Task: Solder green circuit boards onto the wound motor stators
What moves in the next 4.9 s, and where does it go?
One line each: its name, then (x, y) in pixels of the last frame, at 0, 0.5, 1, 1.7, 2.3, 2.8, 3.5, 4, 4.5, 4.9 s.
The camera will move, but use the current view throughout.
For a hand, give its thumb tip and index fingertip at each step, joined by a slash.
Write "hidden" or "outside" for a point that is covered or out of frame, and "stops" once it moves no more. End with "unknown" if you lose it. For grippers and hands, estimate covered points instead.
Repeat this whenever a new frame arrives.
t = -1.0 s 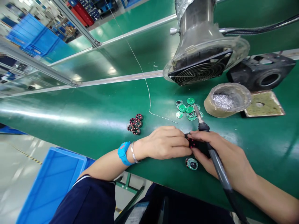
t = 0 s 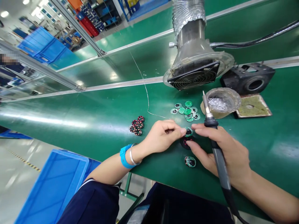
soldering iron: (217, 151) (212, 154) (210, 155) (208, 154) (208, 158) (220, 158) (219, 169) (214, 168) (220, 166) (205, 153)
round green circuit board: (188, 132) (188, 138) (187, 139) (186, 142) stops
left hand: (189, 131)/(184, 138) (184, 139)/(185, 139) (182, 137)/(183, 139) (179, 141)/(181, 142) (181, 141)/(182, 141) (176, 140)/(180, 142) stops
right hand: (191, 142)/(195, 133) (191, 144)/(190, 135) (195, 145)/(189, 138) (193, 147)/(187, 137) (194, 147)/(185, 141) (210, 152)/(202, 135) (212, 167)/(201, 155) (208, 164)/(199, 156) (217, 165)/(203, 150) (193, 143)/(185, 135)

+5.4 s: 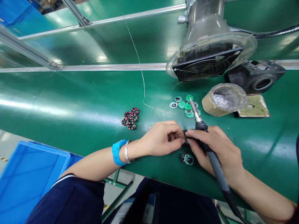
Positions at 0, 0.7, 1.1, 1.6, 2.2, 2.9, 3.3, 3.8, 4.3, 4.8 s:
soldering iron: (211, 154) (226, 159) (232, 162) (229, 161) (234, 158) (215, 151) (214, 151) (209, 158) (225, 155) (229, 161)
left hand: (182, 142)/(182, 143) (178, 139)/(179, 141) (179, 139)/(178, 141) (178, 139)/(179, 141) (178, 139)/(178, 141) (188, 148)/(189, 137) (183, 141)/(181, 140) (181, 141)/(180, 142) stops
right hand: (194, 140)/(188, 134) (206, 148)/(203, 134) (222, 159)/(213, 152) (218, 158)/(208, 151) (230, 162)/(224, 151) (193, 141)/(194, 132) (192, 141)/(192, 131) (194, 145)/(184, 138) (206, 147)/(202, 131) (221, 160)/(212, 151)

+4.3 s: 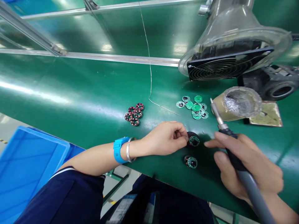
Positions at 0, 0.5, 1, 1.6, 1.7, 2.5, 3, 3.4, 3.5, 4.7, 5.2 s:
soldering iron: (238, 164) (244, 172) (241, 170) (245, 172) (246, 172) (219, 161) (228, 161) (234, 164) (233, 163) (225, 163) (224, 160)
wound motor stator: hidden hidden hidden hidden hidden hidden (191, 142) (197, 143) (196, 143) hidden hidden
round green circuit board: (194, 141) (195, 141) (194, 141) (194, 141) (194, 141) (194, 141) (201, 144) (203, 145) (201, 145) (187, 148) (187, 165)
left hand: (185, 140)/(184, 142) (184, 141)/(185, 142) (185, 141)/(185, 142) (185, 140)/(185, 142) (185, 140)/(185, 142) (186, 142)/(186, 143) (187, 143)/(189, 138) (192, 144)/(194, 143) (191, 143)/(194, 144) (185, 153)/(184, 152) (183, 174)/(183, 159)
right hand: (214, 153)/(216, 136) (233, 169)/(225, 159) (228, 167)/(220, 159) (233, 168)/(226, 161) (236, 167)/(229, 160) (195, 147)/(198, 136) (201, 148)/(205, 136) (204, 149)/(210, 138) (202, 148)/(209, 137) (205, 146)/(201, 136) (204, 150)/(200, 138)

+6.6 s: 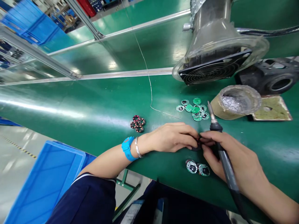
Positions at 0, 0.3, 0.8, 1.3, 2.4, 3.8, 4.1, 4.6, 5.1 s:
soldering iron: (224, 158) (225, 161) (220, 161) (218, 161) (219, 159) (234, 164) (257, 159) (219, 157) (216, 156)
wound motor stator: (198, 143) (195, 142) (196, 142) (197, 142) (196, 142) hidden (194, 142) (191, 141) hidden
round green circuit board: (180, 108) (180, 108) (180, 108) (180, 108) (180, 108) (201, 136) (215, 136) (194, 144) (194, 145)
left hand: (193, 145)/(196, 147) (180, 142)/(184, 147) (189, 155)/(190, 157) (189, 145)/(192, 145) (187, 145)/(191, 146) (206, 143)/(201, 127) (183, 142)/(195, 130) (193, 147)/(193, 138) (190, 145)/(191, 146)
right hand: (207, 145)/(203, 135) (209, 146)/(203, 136) (202, 149)/(199, 138) (201, 145)/(197, 139) (199, 145)/(199, 138) (205, 149)/(204, 141) (212, 143)/(221, 130) (198, 148)/(194, 137) (200, 147)/(191, 137)

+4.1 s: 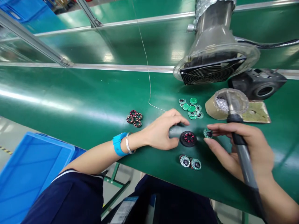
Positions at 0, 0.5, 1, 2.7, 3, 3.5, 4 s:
soldering iron: (242, 153) (211, 152) (208, 151) (232, 161) (231, 168) (229, 167) (229, 154)
round green circuit board: (207, 133) (188, 139) stops
left hand: (178, 138)/(191, 127) (187, 143)/(188, 134) (185, 141)/(185, 141) (179, 137)/(181, 139) stops
right hand: (205, 139)/(214, 127) (192, 143)/(189, 133) (194, 143)/(187, 133) (221, 158)/(214, 139) (220, 164)/(212, 154) (218, 162)/(209, 152) (216, 148)/(214, 131)

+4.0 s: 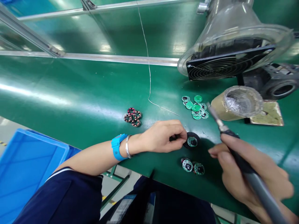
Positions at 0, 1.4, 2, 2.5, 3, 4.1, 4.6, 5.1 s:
soldering iron: (245, 168) (216, 167) (244, 173) (242, 171) (248, 163) (220, 159) (216, 165) (243, 165)
left hand: (181, 140)/(183, 142) (183, 144)/(182, 143) (182, 143)/(183, 145) (182, 143)/(183, 144) (182, 143)/(182, 145) (190, 144)/(186, 143) (184, 142)/(185, 142) (184, 141)/(184, 143)
right hand: (225, 156)/(229, 140) (201, 151)/(192, 144) (238, 168)/(229, 162) (232, 167)/(224, 161) (246, 170)/(242, 155) (197, 144)/(198, 135) (199, 147)/(192, 141) (228, 159)/(222, 140)

